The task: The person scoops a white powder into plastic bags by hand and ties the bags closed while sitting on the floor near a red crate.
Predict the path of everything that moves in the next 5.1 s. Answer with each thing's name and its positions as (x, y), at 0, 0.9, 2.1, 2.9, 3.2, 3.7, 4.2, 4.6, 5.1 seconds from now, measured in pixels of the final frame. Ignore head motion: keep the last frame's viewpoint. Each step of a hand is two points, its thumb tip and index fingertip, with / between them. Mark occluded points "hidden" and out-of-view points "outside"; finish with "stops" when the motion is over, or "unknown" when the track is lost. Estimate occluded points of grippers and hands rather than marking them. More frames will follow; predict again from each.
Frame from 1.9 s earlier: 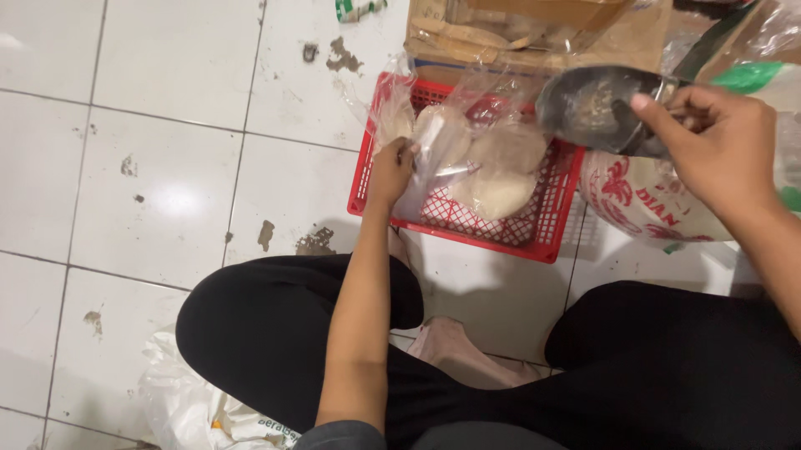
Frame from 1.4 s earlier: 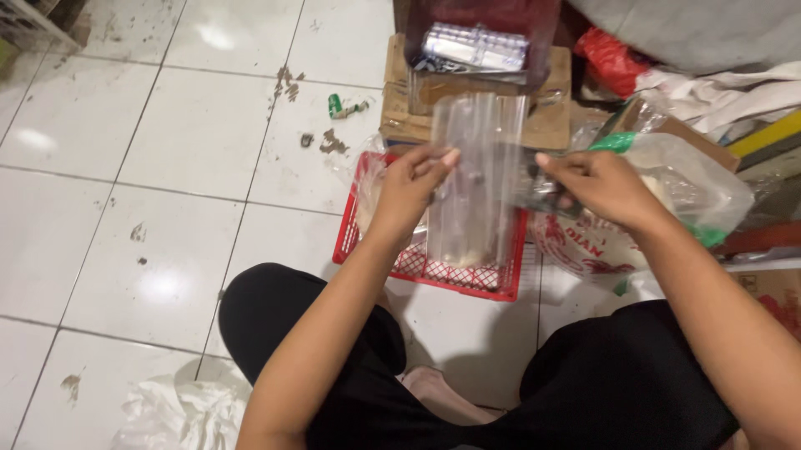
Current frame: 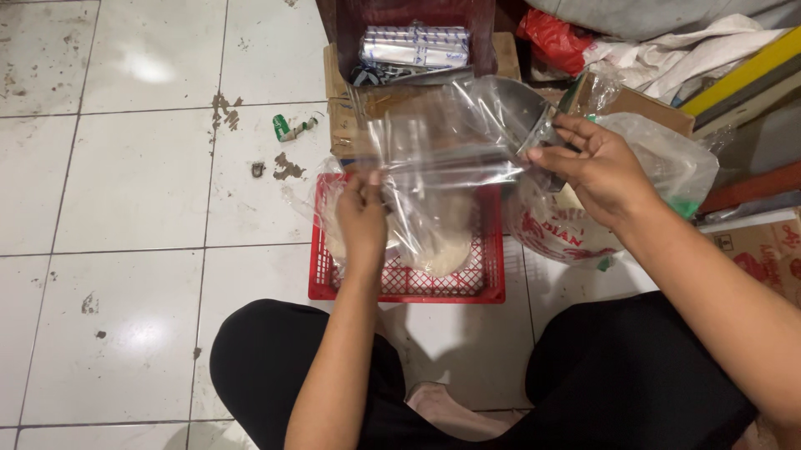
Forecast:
metal scoop: (519, 122) hidden (477, 150) (482, 151) (476, 160) (485, 166) (489, 148) (480, 149) (509, 127)
clear plastic bag: (457, 131) (602, 149) (510, 213) (500, 217) (496, 219) (485, 227) (510, 223) (494, 223) (482, 211)
clear plastic bag: (411, 200) (365, 258) (357, 257) stops
left hand: (376, 175)/(385, 176) (325, 235)/(334, 224) (454, 154)/(447, 149) (474, 190)/(475, 173) (465, 205)/(475, 191) (469, 186)/(468, 184) (490, 179)/(483, 167) (484, 196)/(485, 185) (475, 191)/(474, 185)
right hand: (539, 154)/(551, 119) (656, 98)/(664, 76) (523, 167)/(513, 135) (517, 187)/(522, 140) (514, 191)/(508, 150) (514, 197)/(516, 162) (523, 182)/(522, 156) (510, 179)/(512, 163) (526, 169)/(528, 144)

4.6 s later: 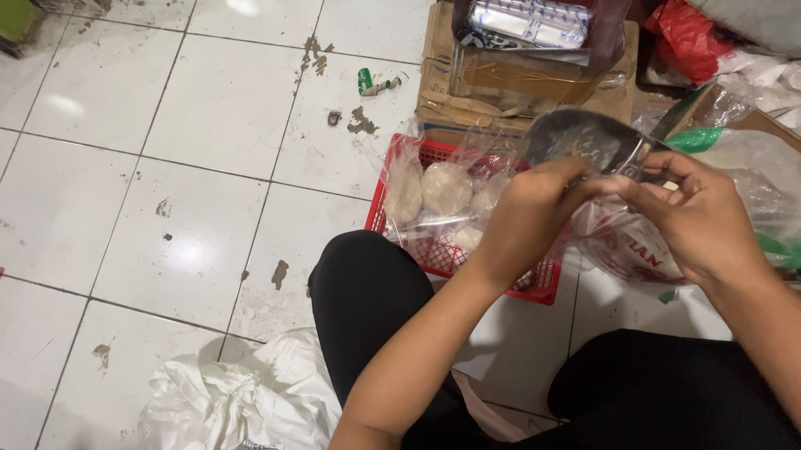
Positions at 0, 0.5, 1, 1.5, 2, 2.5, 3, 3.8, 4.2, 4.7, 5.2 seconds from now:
metal scoop: (595, 145) (634, 128) (636, 132) (636, 136) (623, 144) (617, 152) (612, 148) (622, 141) (602, 159) (661, 124) (757, 193)
clear plastic bag: (595, 225) (581, 210) (586, 221) (591, 228) (600, 226) (575, 230) (578, 206) (578, 199) (573, 203) (590, 193) (586, 184)
left hand: (599, 194)/(602, 183) (586, 187)/(582, 181) (590, 186)/(593, 176) (585, 196)/(586, 189) (582, 194)/(582, 189) (576, 204)/(597, 185) (556, 187)/(582, 159) (570, 195)/(573, 167) (570, 170)/(570, 157) (531, 202)/(577, 191) (549, 179)/(562, 170)
right hand: (622, 183)/(625, 167) (644, 176)/(647, 151) (657, 196)/(666, 159) (657, 202)/(668, 163) (646, 204)/(651, 171) (655, 188)/(644, 178) (626, 196)/(637, 172) (621, 190)/(648, 160) (613, 210)/(630, 180) (665, 165)/(685, 146) (758, 195)/(785, 187)

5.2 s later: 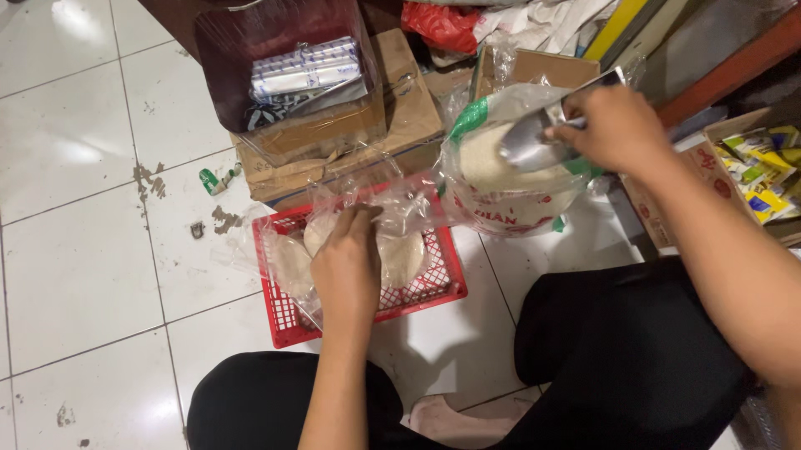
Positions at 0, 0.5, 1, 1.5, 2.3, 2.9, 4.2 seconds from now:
metal scoop: (548, 135) (538, 135) (541, 133) (526, 149) (519, 158) (502, 158) (511, 153)
clear plastic bag: (403, 210) (397, 206) (397, 211) (403, 222) (404, 224) (405, 225) (396, 233)
left hand: (370, 223)/(377, 209) (368, 228)/(363, 197) (370, 218)/(360, 195) (381, 219)/(368, 193) (385, 220)/(375, 195) (383, 220)/(370, 192) (405, 244)/(387, 193)
right hand: (548, 138)/(564, 120) (518, 176)/(524, 153) (530, 156)/(531, 151) (517, 148)/(516, 159) (507, 167)/(516, 165) (510, 155)/(516, 163) (525, 148)/(544, 157)

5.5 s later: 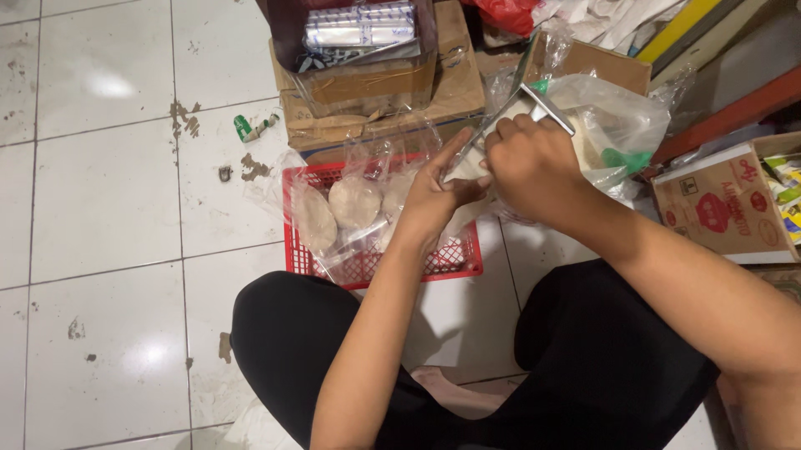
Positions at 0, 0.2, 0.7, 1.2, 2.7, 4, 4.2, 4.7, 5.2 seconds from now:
metal scoop: (507, 125) (514, 114) (510, 129) (588, 113) (538, 141) (505, 154) (490, 160) (474, 152) (479, 134)
clear plastic bag: (461, 194) (457, 195) (433, 195) (423, 172) (426, 172) (426, 191) (427, 195) (429, 201) (432, 204)
left hand: (485, 188)/(470, 132) (479, 192)/(464, 134) (453, 188)/(436, 136) (439, 185)/(420, 132) (444, 192)/(429, 143) (444, 201)/(438, 142) (449, 208)/(442, 145) (450, 202)/(442, 141) (446, 203)/(434, 145)
right hand: (489, 170)/(498, 153) (491, 174)/(492, 156) (524, 120)/(545, 125) (549, 140)/(550, 133) (552, 139)/(561, 155) (528, 141)/(549, 139) (509, 147)/(526, 144) (468, 156)/(495, 150) (467, 171)/(467, 158)

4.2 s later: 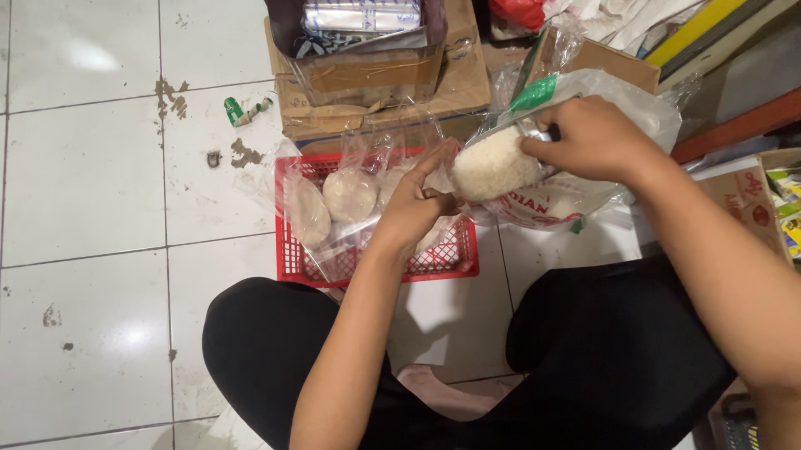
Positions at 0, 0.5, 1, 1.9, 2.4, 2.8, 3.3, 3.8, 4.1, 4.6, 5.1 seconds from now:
metal scoop: (503, 160) (487, 151) (494, 134) (566, 130) (542, 147) (550, 139) (562, 131) (494, 144) (469, 142) (468, 131) (535, 95)
clear plastic bag: (436, 194) (438, 200) (441, 203) (421, 175) (421, 171) (424, 169) (427, 176) (424, 181) (428, 197) (428, 210) (426, 198)
left hand: (458, 209)/(453, 143) (459, 203)/(454, 138) (455, 203)/(444, 142) (422, 188)/(411, 136) (425, 188)/(415, 136) (424, 185)/(416, 134) (428, 194)/(422, 140) (437, 191)/(427, 140) (437, 192)/(428, 138) (432, 187)/(428, 137) (418, 171)/(424, 151)
right hand: (524, 148)/(541, 145) (482, 156)/(510, 151) (480, 171)/(481, 158) (571, 130)/(572, 126) (539, 143)/(552, 142) (568, 132)/(573, 145) (582, 119)/(606, 138) (508, 125)/(530, 130) (460, 148)/(487, 136) (450, 173)/(453, 163) (550, 80)/(571, 99)

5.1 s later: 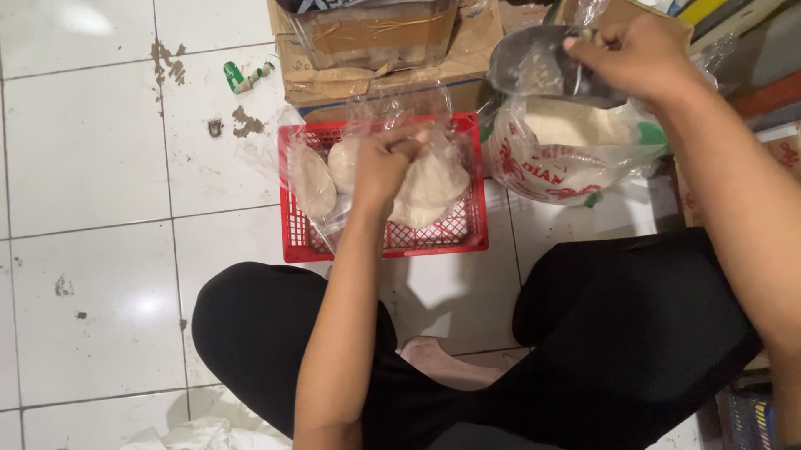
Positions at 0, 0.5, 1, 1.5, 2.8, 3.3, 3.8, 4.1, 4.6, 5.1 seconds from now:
metal scoop: (551, 65) (582, 61) (578, 61) (585, 60) (588, 79) (579, 83) (585, 74) (581, 83) (568, 81) (572, 108)
clear plastic bag: (432, 175) (433, 172) (360, 180) (354, 205) (442, 221) (423, 225) stops
clear plastic bag: (330, 225) (330, 225) (330, 225) (330, 225) (330, 225) (330, 225) (348, 202) (355, 194) (353, 167) (449, 80)
left hand: (424, 146)/(430, 126) (423, 140)/(419, 132) (318, 136)/(319, 138) (342, 179)/(335, 185) (442, 199)/(445, 201) (467, 271)/(478, 251) (342, 197)/(340, 189) (343, 216)/(338, 190) (357, 181)/(353, 171) (424, 110)/(410, 37)
right hand: (568, 48)/(589, 70) (604, 42)/(632, 70) (598, 42)/(629, 70) (615, 42)/(637, 62) (615, 62)/(636, 82) (606, 67)/(627, 87) (601, 58)/(592, 53) (598, 66)/(615, 77) (587, 64)/(616, 85) (587, 72)/(600, 69)

